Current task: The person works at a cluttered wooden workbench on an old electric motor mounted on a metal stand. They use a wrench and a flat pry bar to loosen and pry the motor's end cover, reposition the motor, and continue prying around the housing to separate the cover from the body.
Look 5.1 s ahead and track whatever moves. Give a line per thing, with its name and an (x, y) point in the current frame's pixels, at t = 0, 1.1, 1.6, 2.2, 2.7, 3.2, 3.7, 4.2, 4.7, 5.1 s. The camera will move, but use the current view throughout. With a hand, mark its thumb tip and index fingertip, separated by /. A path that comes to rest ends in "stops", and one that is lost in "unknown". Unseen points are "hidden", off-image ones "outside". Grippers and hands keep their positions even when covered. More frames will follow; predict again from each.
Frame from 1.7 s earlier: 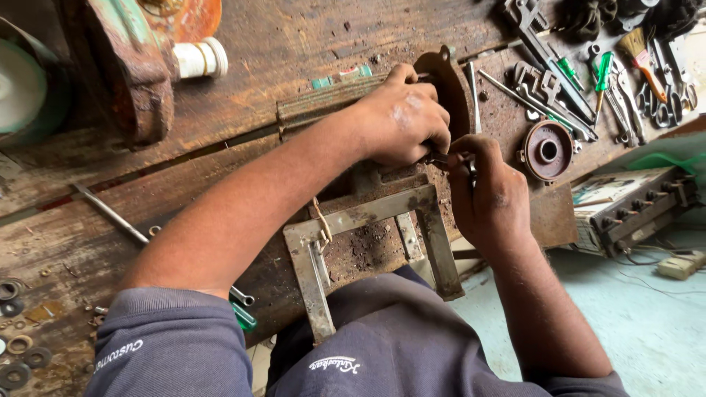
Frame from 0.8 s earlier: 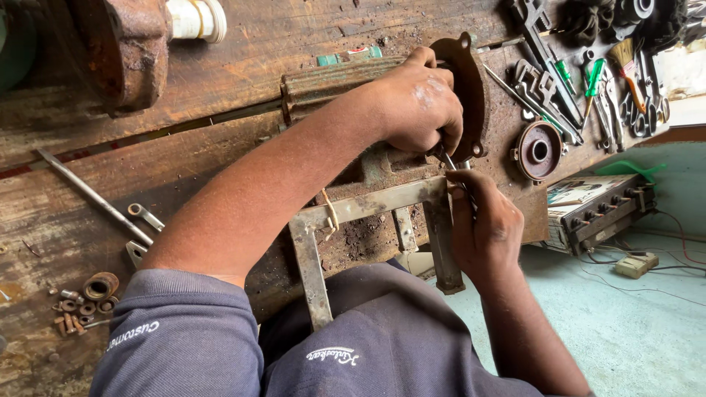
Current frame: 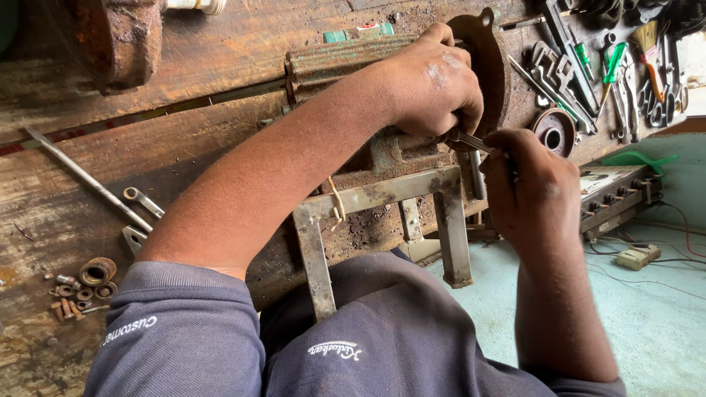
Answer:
rusty electric motor on metal stand: (381, 110) (381, 108) (377, 114) (377, 110) (378, 114) (374, 115) (375, 115) (425, 103) (400, 103) (393, 104)
steel open-ended wrench: (481, 146) (469, 159) (470, 152) (466, 165) (466, 167) (448, 154) (444, 173) (497, 189) (468, 168) (557, 109)
left hand: (444, 121)/(459, 135) (448, 113)/(467, 137) (444, 117)/(459, 138) (447, 120)/(459, 145) (447, 117)/(461, 140) (446, 122)/(464, 138) (452, 108)/(471, 106) (439, 182)/(438, 153) (424, 198)/(414, 155) (424, 192)/(408, 155)
right hand: (495, 148)/(488, 140) (484, 170)/(477, 155) (483, 164)/(475, 145) (477, 176)/(469, 151) (472, 196)/(477, 153) (428, 191)/(433, 171) (429, 175)/(444, 171) (498, 200)/(496, 185) (473, 165)/(468, 167) (537, 124)/(543, 99)

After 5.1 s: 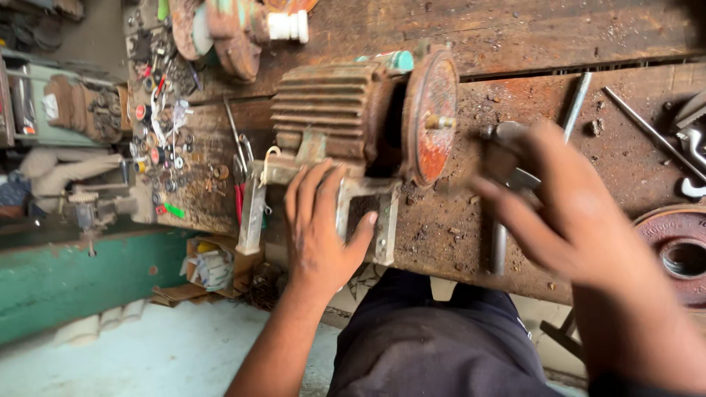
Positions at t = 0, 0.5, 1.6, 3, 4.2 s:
rusty electric motor on metal stand: (342, 121) (325, 117) (342, 111) (344, 121) (335, 121)
left hand: (369, 216)/(338, 168) (352, 162)/(342, 151) (345, 186)/(332, 169) (337, 255)/(334, 233) (365, 298)/(372, 318)
right hand: (483, 189)/(494, 158) (330, 160)/(326, 101) (340, 162)/(336, 122) (373, 225)/(369, 202) (455, 342)/(476, 333)

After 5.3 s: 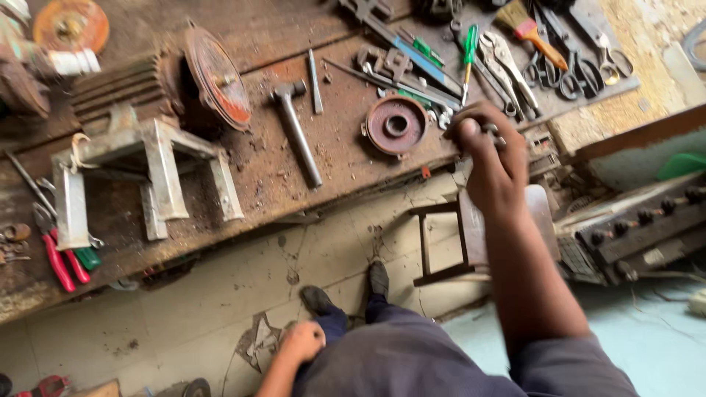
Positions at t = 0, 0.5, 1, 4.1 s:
steel open-ended wrench: (485, 130) (461, 98) hidden hidden
left hand: (333, 330)/(334, 330) (355, 330)/(351, 327) (368, 342)/(384, 339) (258, 147)/(255, 143)
right hand: (461, 124)/(459, 120) (458, 93)/(455, 84) (447, 136)/(447, 115) (292, 182)/(307, 179)

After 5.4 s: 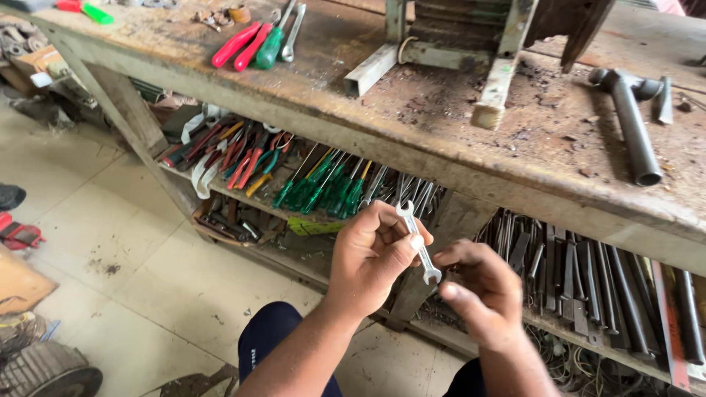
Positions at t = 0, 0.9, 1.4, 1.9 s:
small shiny double-ended spanner: (418, 243) (563, 53) outside outside
left hand: (414, 239)/(410, 235) outside outside outside
right hand: (448, 286)/(448, 260) (577, 151)/(572, 130) (631, 70)/(624, 23) outside

